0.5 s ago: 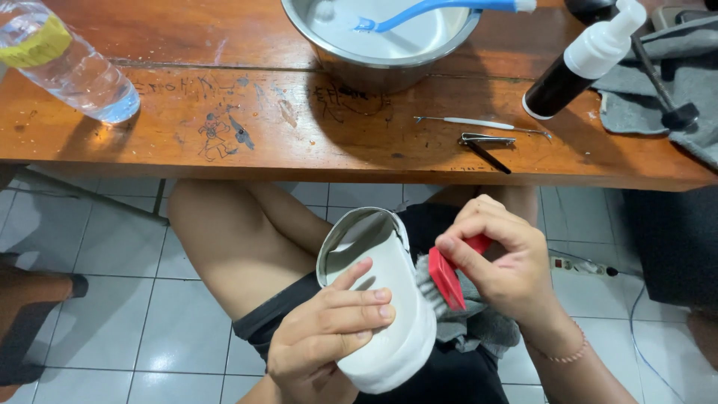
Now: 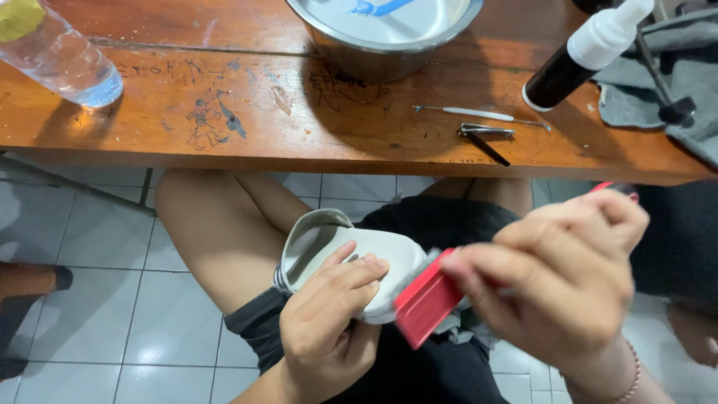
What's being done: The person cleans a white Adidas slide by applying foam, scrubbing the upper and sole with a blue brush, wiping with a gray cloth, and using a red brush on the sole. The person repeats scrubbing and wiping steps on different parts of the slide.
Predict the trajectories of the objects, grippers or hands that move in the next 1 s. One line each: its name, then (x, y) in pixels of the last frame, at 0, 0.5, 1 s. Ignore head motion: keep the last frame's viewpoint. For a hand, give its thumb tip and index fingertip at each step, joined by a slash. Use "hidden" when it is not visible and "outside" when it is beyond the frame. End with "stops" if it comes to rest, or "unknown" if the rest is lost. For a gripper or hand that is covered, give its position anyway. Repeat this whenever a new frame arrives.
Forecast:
red scrub brush: (447, 287) (449, 286) (416, 324)
left hand: (382, 300)/(383, 299) (367, 295)/(376, 299) (366, 299)/(374, 280)
right hand: (436, 277)/(460, 280) (451, 259)/(462, 261) (441, 286)/(442, 282)

